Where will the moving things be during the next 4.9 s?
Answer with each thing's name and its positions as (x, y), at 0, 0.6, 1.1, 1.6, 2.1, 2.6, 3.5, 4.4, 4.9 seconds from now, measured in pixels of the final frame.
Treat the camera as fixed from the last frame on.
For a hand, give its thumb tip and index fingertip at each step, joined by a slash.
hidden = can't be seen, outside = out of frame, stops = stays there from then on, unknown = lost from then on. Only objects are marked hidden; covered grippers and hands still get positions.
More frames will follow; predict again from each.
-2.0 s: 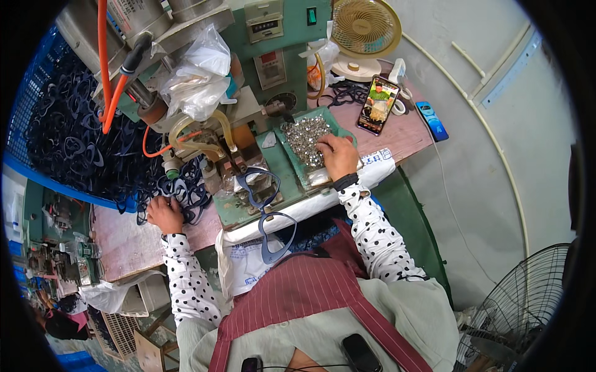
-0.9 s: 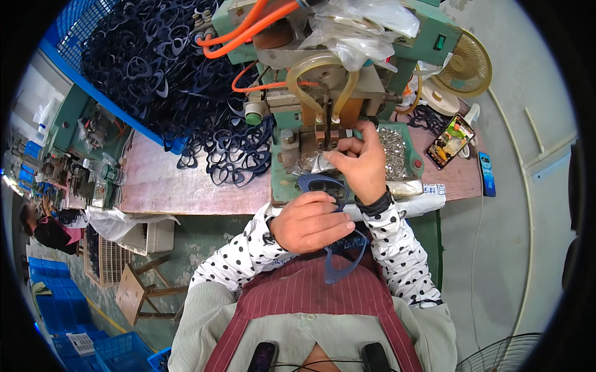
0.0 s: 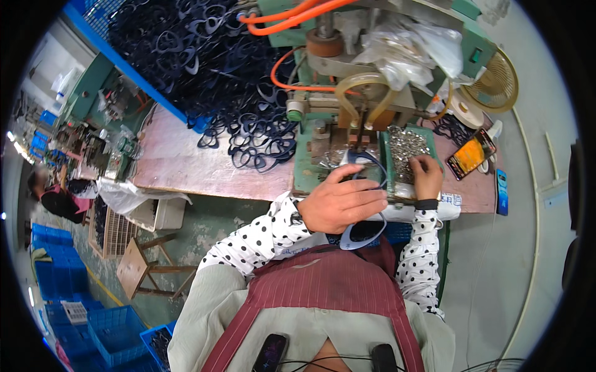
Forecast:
navy heart-shaped glasses frame: hidden hidden (254, 158) (246, 125) (364, 201) (363, 201) (337, 198) hidden hidden
navy heart-shaped glasses frame: hidden hidden hidden hidden hidden hidden (240, 118) (351, 216) (362, 200)
left hand: (361, 213)/(383, 202) (270, 131)/(255, 143) (257, 136)/(260, 142) (257, 127)/(252, 131) (360, 210)/(375, 197) (362, 216)/(377, 199) (247, 123)/(252, 121) (355, 218)/(373, 208) (361, 212)/(382, 204)
right hand: (413, 159)/(417, 160) (415, 160)/(419, 155) (396, 152)/(396, 145) (358, 150)/(372, 132) (415, 145)/(427, 134) (414, 163)/(418, 164) (409, 158)/(409, 154) (356, 149)/(372, 130) (417, 160)/(424, 152)

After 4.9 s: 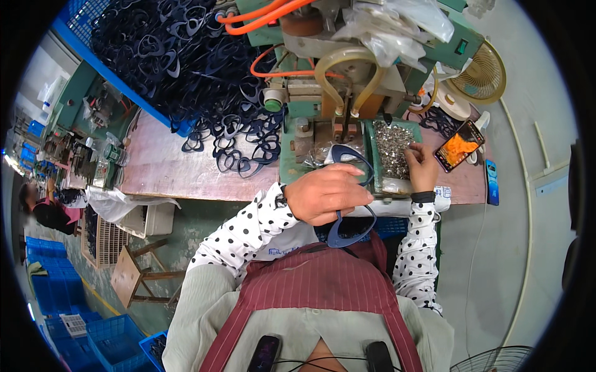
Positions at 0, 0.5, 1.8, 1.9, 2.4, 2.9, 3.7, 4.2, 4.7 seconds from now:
navy heart-shaped glasses frame: (349, 196) (366, 194) (345, 197) (345, 197) hidden hidden hidden hidden hidden
navy heart-shaped glasses frame: hidden hidden (244, 161) (238, 165) (345, 202) (348, 196) (343, 196) stops
navy heart-shaped glasses frame: hidden hidden hidden hidden hidden hidden hidden (253, 156) (242, 166)
left hand: (348, 209)/(369, 200) (356, 214)/(370, 201) (238, 158)/(233, 156) (231, 163)/(226, 162) (344, 216)/(362, 200) (349, 208)/(361, 190) (261, 146)/(259, 136) (249, 159)/(248, 153) (231, 149)/(234, 143)
right hand: (404, 153)/(410, 145) (417, 148)/(419, 147) (351, 153)/(359, 136) (348, 151)/(361, 133) (370, 139)/(384, 119) (401, 164)/(408, 157) (396, 154)/(400, 152) (394, 151)/(393, 144) (344, 151)/(355, 132)

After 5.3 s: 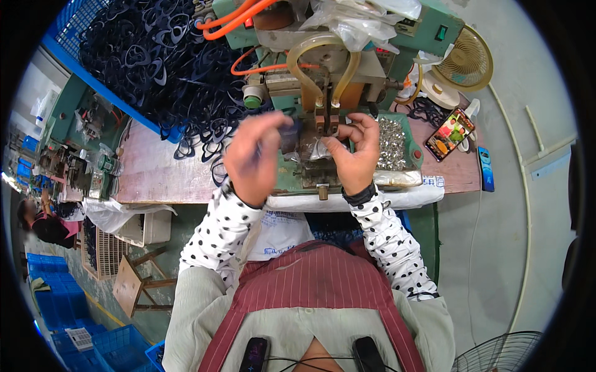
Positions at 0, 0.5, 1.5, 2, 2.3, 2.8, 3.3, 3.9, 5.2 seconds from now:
navy heart-shaped glasses frame: (282, 139) (336, 191) (336, 192) (336, 192) (336, 192) hidden hidden hidden hidden
navy heart-shaped glasses frame: hidden hidden (233, 164) (293, 177) (321, 195) (275, 166) (332, 198) (338, 193) (333, 192)
navy heart-shaped glasses frame: hidden hidden hidden hidden (252, 164) (252, 164) (252, 164) (252, 164) (307, 183)
left hand: (280, 139)/(280, 115) (337, 197)/(353, 187) (235, 162)/(230, 154) (287, 176)/(300, 159) (330, 190)/(345, 179) (295, 151)/(296, 131) (330, 202)/(349, 191) (337, 198)/(354, 185) (307, 182)/(319, 172)
right hand: (325, 141)/(348, 116) (401, 144)/(407, 134) (394, 144)/(396, 141) (360, 140)/(357, 132) (335, 147)/(346, 128) (333, 141)/(348, 119) (340, 137)/(356, 115) (388, 151)/(395, 150) (357, 142)/(353, 134)

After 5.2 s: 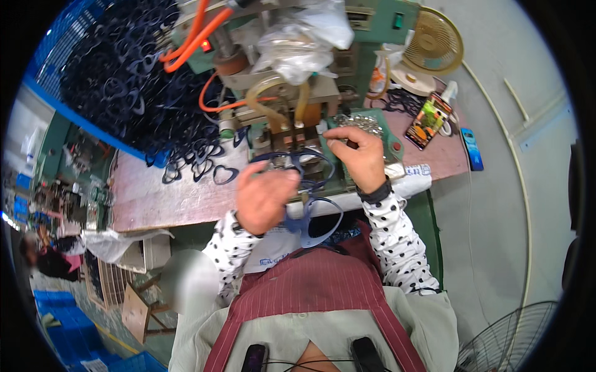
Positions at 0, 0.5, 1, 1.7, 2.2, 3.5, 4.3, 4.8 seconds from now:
navy heart-shaped glasses frame: (287, 191) (311, 211) (318, 195) (303, 197) (303, 197) hidden hidden hidden
navy heart-shaped glasses frame: (214, 170) (214, 170) (214, 170) (215, 172) (215, 173) (317, 195) (305, 199) (305, 199)
left hand: (286, 190)/(295, 179) (318, 215)/(325, 199) (318, 203)/(334, 191) (245, 179)/(245, 170) (215, 173)/(215, 166) (319, 205)/(334, 193) (222, 140)/(209, 124) (217, 143)/(209, 124)
right hand: (331, 144)/(326, 136) (298, 145)/(313, 123) (373, 138)/(379, 130) (366, 142)/(369, 142) (367, 142)/(371, 139) (350, 130)/(363, 113) (365, 142)/(369, 141) (368, 140)/(369, 139)

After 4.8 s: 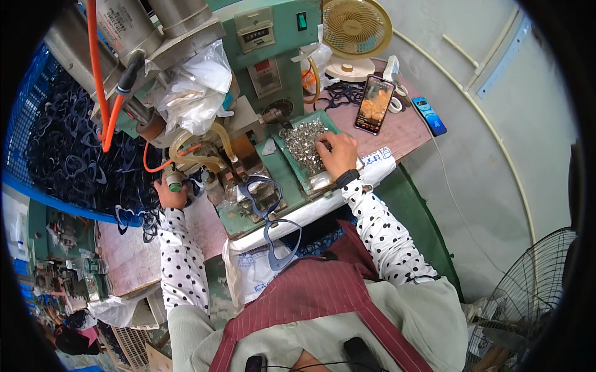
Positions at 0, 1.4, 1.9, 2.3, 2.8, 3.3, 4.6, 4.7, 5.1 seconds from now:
navy heart-shaped glasses frame: hidden (194, 177) (207, 183) (294, 207) (294, 208) (271, 217) hidden hidden hidden
navy heart-shaped glasses frame: hidden hidden hidden (208, 221) (208, 221) (213, 219) (267, 233) (269, 237) (275, 215)
left hand: (183, 187)/(170, 171) (178, 180)/(184, 165) (183, 185)/(193, 171) (266, 199)/(281, 191) (266, 200)/(279, 191) (214, 207)/(210, 213) (281, 235)/(283, 219) (277, 238)/(283, 223) (281, 223)/(292, 208)
right hand: (319, 144)/(320, 142) (252, 171)/(261, 143) (249, 174)/(257, 143) (310, 135)/(314, 117) (327, 154)/(333, 147) (325, 142)/(328, 140) (248, 174)/(255, 148) (248, 174)/(257, 146) (325, 141)/(328, 130)

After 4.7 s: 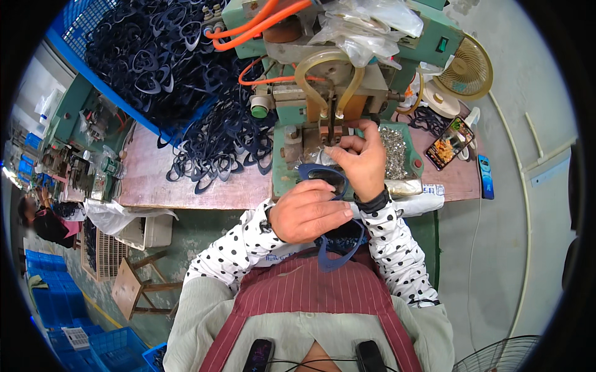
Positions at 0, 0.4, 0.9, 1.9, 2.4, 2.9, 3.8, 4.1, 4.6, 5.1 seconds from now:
navy heart-shaped glasses frame: (332, 217) (340, 198) (340, 200) (334, 198) (334, 198) hidden hidden hidden hidden hidden
navy heart-shaped glasses frame: hidden hidden hidden (213, 130) (262, 162) (339, 199) (336, 199) (336, 199) (336, 199) hidden
navy heart-shaped glasses frame: hidden hidden hidden hidden hidden hidden hidden (251, 153) (319, 193) (332, 219)
left hand: (332, 220)/(350, 209) (338, 208)/(359, 199) (328, 210)/(344, 197) (222, 126)/(223, 121) (270, 153)/(268, 141) (344, 211)/(359, 194) (251, 172)/(254, 165) (242, 160)/(247, 150) (328, 192)/(338, 181) (338, 219)/(351, 209)
right hand: (329, 148)/(346, 127) (396, 152)/(402, 144) (397, 151)/(398, 152) (373, 148)/(373, 141) (333, 151)/(347, 132) (392, 141)/(403, 130) (398, 154)/(401, 152) (392, 153)/(394, 151) (355, 150)/(352, 142) (328, 148)/(345, 126)

